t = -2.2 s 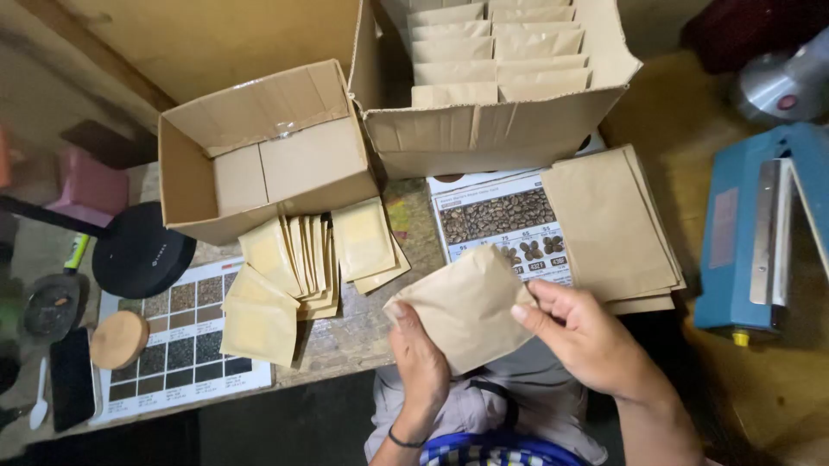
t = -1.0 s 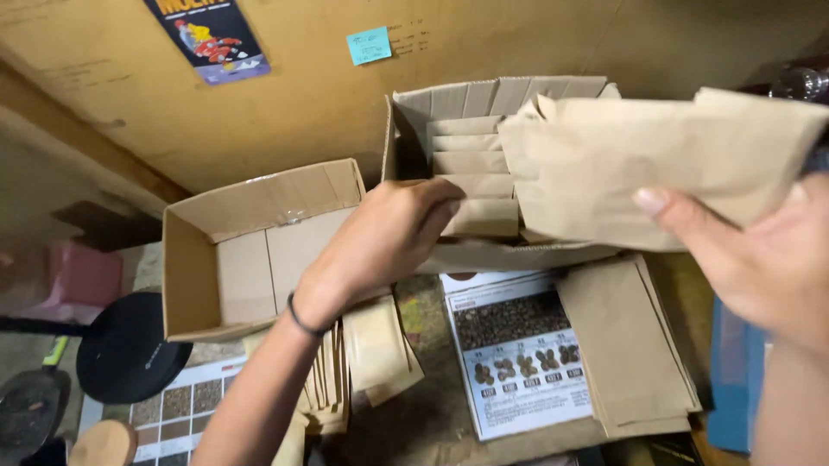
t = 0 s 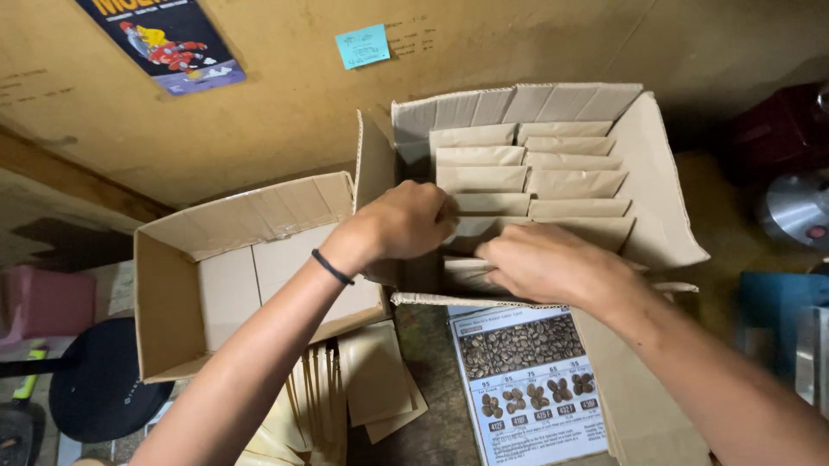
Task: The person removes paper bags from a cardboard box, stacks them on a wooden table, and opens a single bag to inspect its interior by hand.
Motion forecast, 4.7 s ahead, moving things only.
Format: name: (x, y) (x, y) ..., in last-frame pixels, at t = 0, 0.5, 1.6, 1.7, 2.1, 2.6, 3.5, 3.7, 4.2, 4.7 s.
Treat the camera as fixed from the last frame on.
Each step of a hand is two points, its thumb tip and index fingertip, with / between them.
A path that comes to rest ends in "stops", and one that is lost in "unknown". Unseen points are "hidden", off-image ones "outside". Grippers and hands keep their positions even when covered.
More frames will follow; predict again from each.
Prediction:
filled brown paper bag: (473, 271) (471, 273) (488, 265) (489, 268) (495, 271) (518, 275) (523, 288) (522, 281) (506, 281) (506, 278)
left hand: (464, 222)/(452, 229) (450, 295)/(445, 254) (456, 267)/(449, 252) (458, 270)/(450, 257) (465, 274)/(469, 262) (489, 282)/(502, 265) (495, 279)/(507, 275) (494, 272)/(508, 255) (487, 251)/(469, 251) (496, 248)/(473, 245)
right hand: (493, 283)/(488, 282) (515, 293)/(516, 297) (521, 273)/(506, 254) (522, 268)/(511, 255) (530, 275)/(528, 276) (560, 332)/(535, 318) (562, 356)/(545, 343) (563, 329)/(563, 327) (554, 319)/(580, 294) (556, 320)/(577, 299)

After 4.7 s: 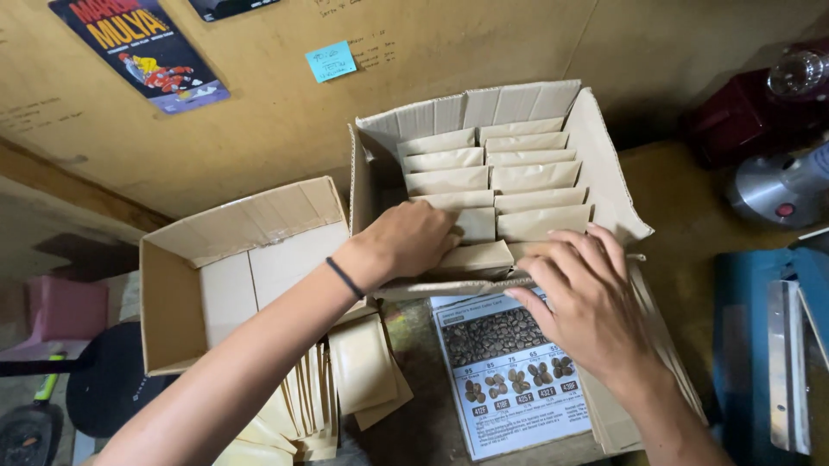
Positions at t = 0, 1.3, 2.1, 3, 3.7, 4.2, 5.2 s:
brown paper bag: hidden hidden hidden (604, 372) (508, 410) (476, 378) (467, 396)
left hand: (459, 232)/(440, 232) (395, 260)/(384, 283) (458, 428)/(454, 421) (454, 440)/(441, 427) (455, 439)/(443, 421) (467, 453)/(451, 417) (458, 438)/(460, 421)
right hand: (509, 291)/(525, 269) (581, 293)/(603, 283) (574, 419)/(605, 393) (602, 415)/(602, 405) (523, 446)/(519, 454) (491, 414)/(471, 396) (507, 415)/(490, 410)

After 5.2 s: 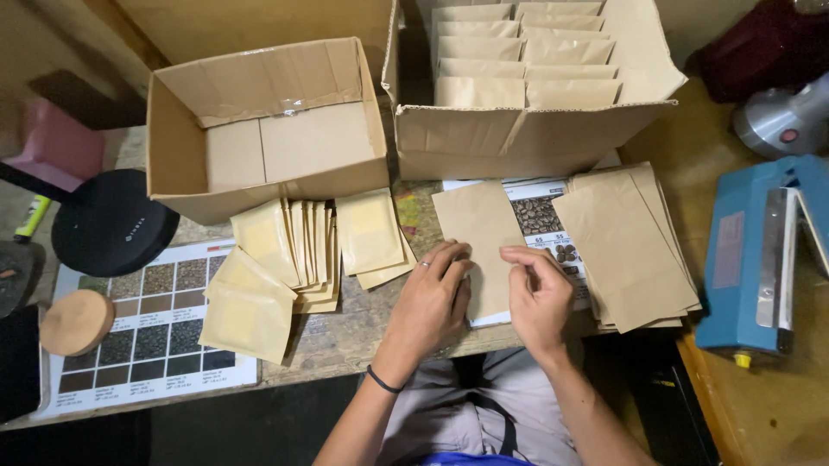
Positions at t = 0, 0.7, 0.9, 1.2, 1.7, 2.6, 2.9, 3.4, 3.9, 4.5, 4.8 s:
small tan sachet: (368, 230) (368, 230) (368, 230) (387, 236) (407, 251) (462, 223) (466, 235) (466, 235) (466, 235) (466, 235) hidden
small tan sachet: (391, 269) (391, 269) (376, 254) (351, 230) (366, 225) (384, 237) (379, 237) (447, 239) (445, 235) (445, 235) hidden
small tan sachet: (247, 324) (247, 324) (247, 324) (247, 324) (247, 324) (247, 324) (247, 324) (224, 317) (262, 321) (380, 275) (450, 236)
small tan sachet: (245, 276) (245, 276) (245, 276) (245, 276) (245, 276) (245, 276) (245, 276) (245, 276) (245, 276) (258, 290) (266, 297)
left hand: (469, 282)/(472, 267) (465, 281)/(468, 271) (417, 262)/(417, 239) (424, 265)/(380, 230) (434, 294)/(379, 235) (411, 280)/(394, 249) (405, 283)/(386, 246) (261, 259)/(228, 246) (268, 328)/(202, 303) (289, 284)/(271, 257) (269, 303)/(201, 263)
right hand: (519, 264)/(504, 255) (495, 278)/(508, 267) (496, 277)/(505, 267) (470, 263)/(470, 258) (412, 246)/(428, 208) (427, 245)/(424, 234) (390, 256)/(410, 222) (451, 245)/(472, 232) (386, 275)/(395, 257) (388, 286)/(388, 272) (447, 244)/(478, 207)

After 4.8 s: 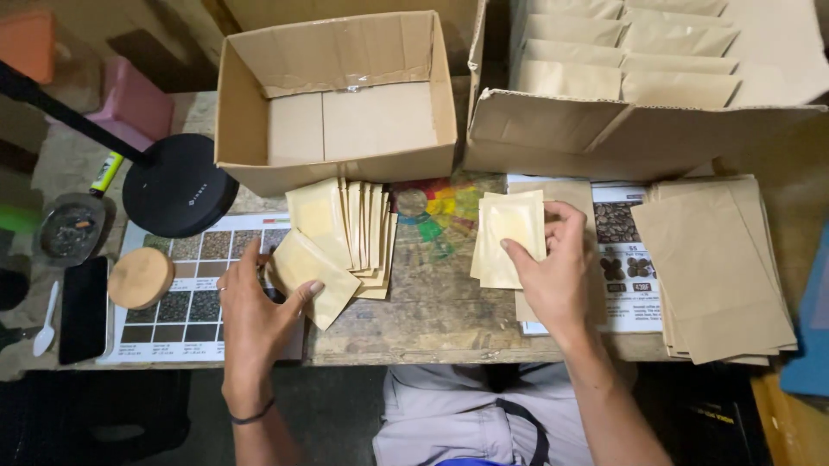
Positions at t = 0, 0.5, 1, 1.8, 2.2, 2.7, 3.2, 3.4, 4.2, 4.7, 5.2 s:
small tan sachet: (312, 277) (410, 298) (506, 232) hidden hidden hidden hidden hidden hidden hidden hidden
small tan sachet: (317, 217) (317, 217) (297, 228) (498, 238) (515, 239) (509, 228) (516, 276) (521, 277) (522, 299) (640, 287) (639, 287)
left hand: (318, 286)/(256, 238) (399, 297)/(387, 254) (329, 239)/(270, 232) (469, 250)/(464, 237) (511, 251)/(472, 212) (503, 265)/(440, 200) (495, 295)/(493, 239) (498, 293)/(496, 252) (515, 298)/(512, 261) (555, 281)/(557, 254) (549, 309)/(558, 295)
right hand: (507, 246)/(549, 210) (446, 321)/(459, 278) (516, 245)/(529, 241) (508, 246)/(523, 213) (520, 243)/(574, 220) (530, 255)/(532, 221) (516, 297)/(540, 248) (523, 295)/(539, 267) (536, 330)/(532, 309) (655, 278)/(655, 267) (658, 280)/(647, 254)

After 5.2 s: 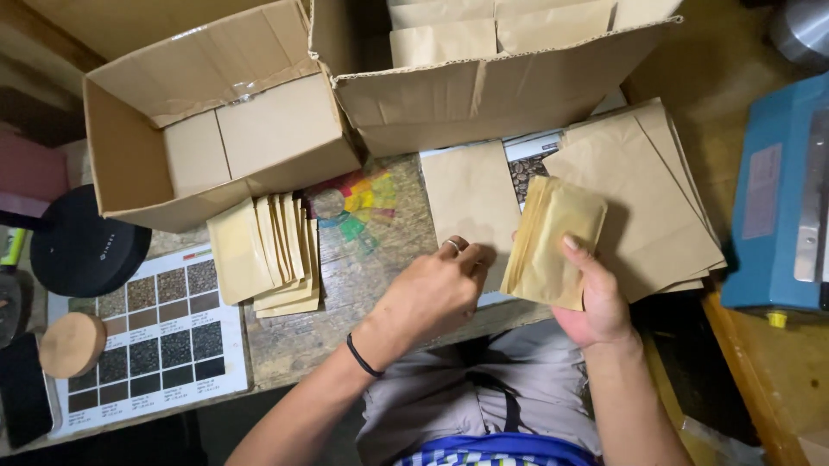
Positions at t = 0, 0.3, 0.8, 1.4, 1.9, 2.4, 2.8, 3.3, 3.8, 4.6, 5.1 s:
brown paper bag: (470, 212) (472, 214) (473, 212) (470, 214) (464, 214) (465, 217) (471, 221) (478, 220) (469, 249) (439, 231) (455, 222)
small tan sachet: (557, 243) (562, 245) (566, 247) (555, 269) (522, 311) (514, 314) (515, 321) (519, 327) (500, 343) (489, 305) (487, 299)
left hand: (469, 288)/(477, 272) (469, 297)/(477, 276) (476, 283)/(484, 269) (476, 270)/(472, 265) (461, 257)/(461, 252) (469, 270)/(472, 265) (473, 279)/(475, 275) (472, 293)/(478, 281) (460, 259)/(470, 250) (448, 261)/(453, 250) (426, 257)/(454, 255)
right hand: (562, 237)/(551, 211) (571, 239)/(557, 222) (576, 238)/(564, 220) (560, 258)/(536, 232) (518, 316)/(566, 237) (507, 319)/(560, 230) (505, 312)/(510, 271) (505, 300)/(497, 261) (489, 319)/(494, 256) (493, 291)/(518, 259) (499, 285)/(530, 260)

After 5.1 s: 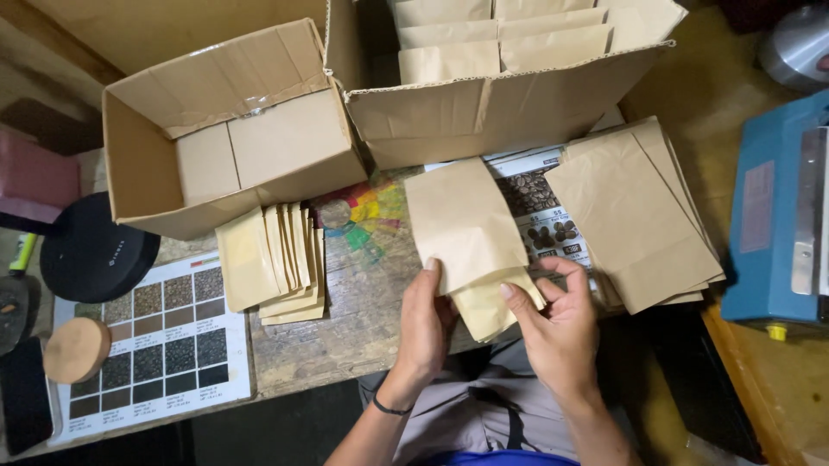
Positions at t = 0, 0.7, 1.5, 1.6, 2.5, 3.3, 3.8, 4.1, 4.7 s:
brown paper bag: (465, 227) (466, 228) (446, 238) (450, 244) (482, 237) (441, 225) (410, 219) (414, 205) (411, 196)
small tan sachet: (495, 303) (495, 297) (464, 259) (464, 254) hidden hidden hidden hidden hidden
left hand: (435, 261)/(462, 260) (447, 279)/(444, 307) (402, 243)/(410, 283) (397, 238)/(412, 275) (435, 243)/(421, 247) (399, 214)/(393, 240) (338, 193)/(344, 212) (349, 190)/(355, 216) (363, 218)/(369, 240)
right hand: (507, 289)/(536, 265) (503, 284)/(533, 262) (496, 290)/(527, 244) (486, 280)/(514, 265) (538, 236)/(544, 227) (483, 235)/(522, 202) (487, 259)/(495, 265) (472, 261)/(504, 232) (443, 281)/(461, 268)

